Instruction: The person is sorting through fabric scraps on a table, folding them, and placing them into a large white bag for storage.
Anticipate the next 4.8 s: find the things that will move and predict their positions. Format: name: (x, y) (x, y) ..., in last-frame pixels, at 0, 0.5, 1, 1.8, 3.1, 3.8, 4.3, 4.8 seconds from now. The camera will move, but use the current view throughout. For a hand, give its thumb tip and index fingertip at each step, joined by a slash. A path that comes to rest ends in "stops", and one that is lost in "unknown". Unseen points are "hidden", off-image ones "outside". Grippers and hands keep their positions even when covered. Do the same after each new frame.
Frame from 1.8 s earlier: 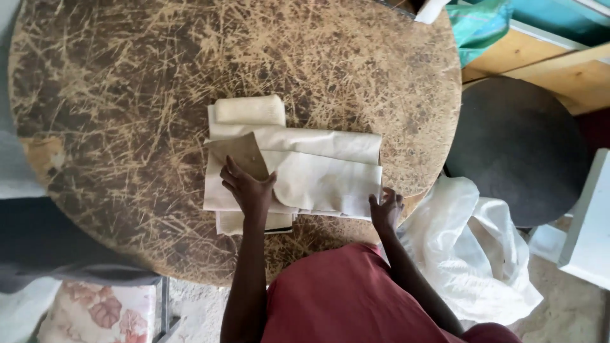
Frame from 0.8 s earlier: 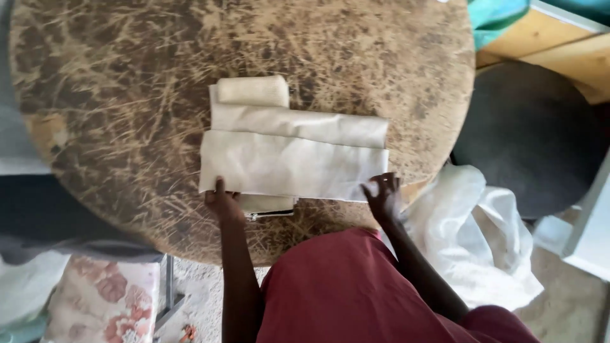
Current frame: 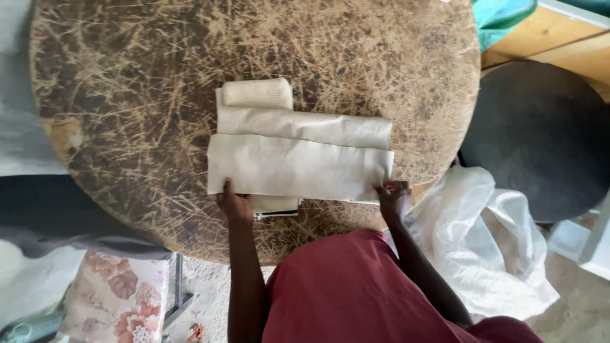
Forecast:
folded beige fabric: (301, 157) (308, 158) (307, 159) (302, 160) (423, 208) (356, 128) (352, 164) (348, 175)
left hand: (226, 175)/(227, 180) (230, 181)/(226, 183) (228, 183)/(213, 185) (228, 175)/(225, 177) (15, 251)/(34, 168) (270, 91)/(266, 98) (279, 183)/(272, 186) (276, 206)/(264, 206)
right hand: (376, 185)/(386, 186) (392, 184)/(399, 186) (381, 184)/(395, 184) (379, 193)/(381, 196) unknown

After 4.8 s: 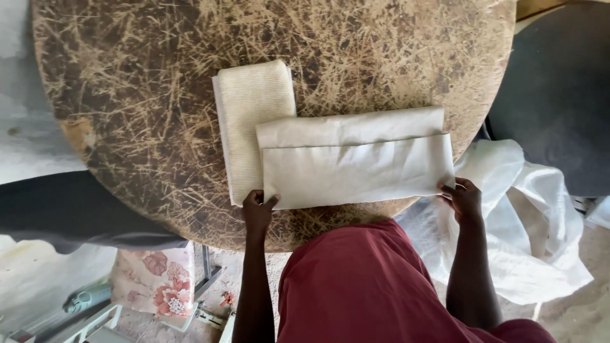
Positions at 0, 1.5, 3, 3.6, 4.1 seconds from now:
folded beige fabric: (355, 160) (245, 132) (260, 146) (255, 128) (252, 143)
folded white fabric: hidden hidden hidden (533, 234) (512, 219)
left hand: (279, 196)/(268, 196) (260, 242)/(248, 228) (234, 231)/(218, 231) (302, 180)/(283, 161) (368, 226)/(355, 202)
right hand: (437, 184)/(450, 178) (273, 29)/(275, 19) (310, 122)/(313, 106) (507, 242)/(510, 232) (510, 225)/(535, 216)

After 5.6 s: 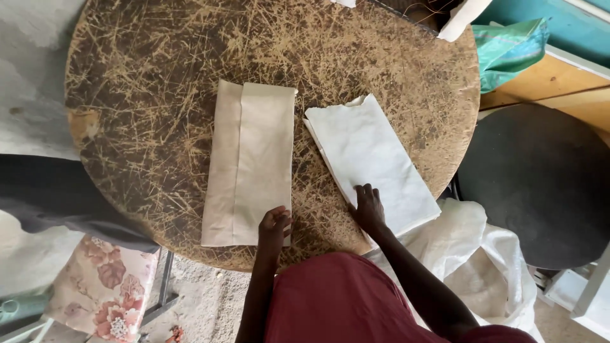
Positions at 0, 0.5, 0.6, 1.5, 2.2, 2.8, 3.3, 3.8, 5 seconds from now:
folded white fabric: (372, 164) (365, 165) (362, 165) (347, 168) (342, 170) (346, 172) (337, 173) (333, 170) (329, 152)
left hand: (288, 214)/(285, 208) (323, 196)/(322, 191) (331, 195)/(329, 190) (298, 177)/(287, 166) (303, 185)/(305, 177) (301, 198)/(296, 176) (299, 190)/(297, 178) (298, 203)/(287, 175) (284, 176)/(279, 143)
right hand: (350, 206)/(355, 190) (379, 186)/(382, 183) (376, 187)/(381, 183) (390, 179)/(395, 172) (375, 179)/(386, 161) (383, 183)/(395, 170) (359, 173)/(374, 156) (318, 174)/(322, 164) (340, 173)/(348, 155)

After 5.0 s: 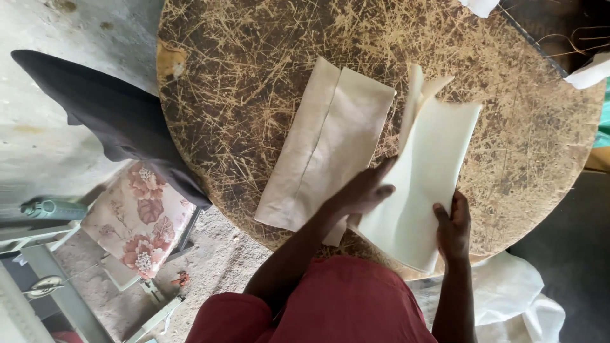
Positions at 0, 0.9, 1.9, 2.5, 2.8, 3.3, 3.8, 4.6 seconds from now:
folded white fabric: (424, 176) (330, 156) (308, 144) stops
large taupe and white fabric piece: (506, 342) (506, 342) (506, 342) (498, 342) outside outside outside (413, 169)
left hand: (391, 196)/(396, 160) (292, 185)/(273, 168) (378, 233)/(373, 224) (438, 277)/(431, 266) (461, 282)/(453, 270) (484, 291)/(481, 279) (487, 255)/(499, 252) (345, 211)/(346, 206)
right hand: (435, 205)/(449, 188) (353, 205)/(374, 185) (492, 338)/(490, 333) (518, 342)/outside outside outside outside (430, 218)/(431, 213)

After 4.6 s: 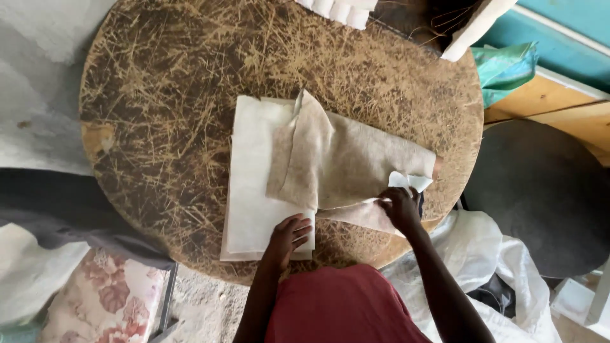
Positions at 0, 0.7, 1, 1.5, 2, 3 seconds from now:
large taupe and white fabric piece: (348, 164) (387, 142) (389, 161) (307, 150) (305, 144) (251, 130)
bunch of black, brown and cream scraps: hidden (396, 188) (360, 190) (350, 184) (366, 197) (339, 187)
left hand: (300, 220)/(302, 217) (332, 192)/(334, 185) (276, 153)/(271, 151) (314, 205)/(312, 193) (315, 179)/(316, 175) (111, 169)/(104, 163)
right hand: (376, 201)/(376, 196) (546, 137)/(539, 155) (523, 189)/(525, 199) (329, 207)/(359, 182) (414, 217)/(421, 218) (326, 203)/(336, 187)

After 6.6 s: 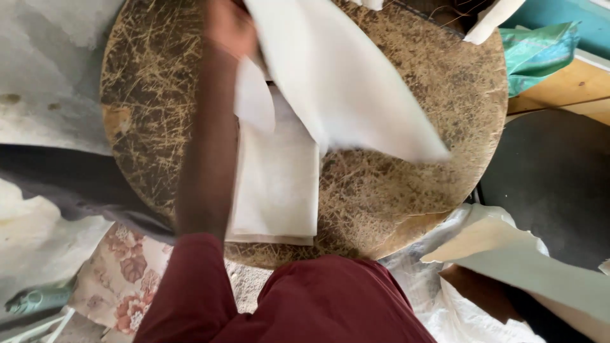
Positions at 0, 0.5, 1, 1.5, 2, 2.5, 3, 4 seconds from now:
large taupe and white fabric piece: (334, 81) (113, 36) (147, 84) stops
bunch of black, brown and cream scraps: hidden hidden (513, 144) (419, 155) (495, 124) (398, 130) (400, 133) (362, 155)
left hand: (252, 4)/outside (119, 96)/(114, 85) (283, 204)/(276, 191) (318, 222)/(305, 190) (317, 222)/(307, 191) (315, 221)/(305, 205) (328, 211)/(324, 196) (259, 173)/(260, 171)

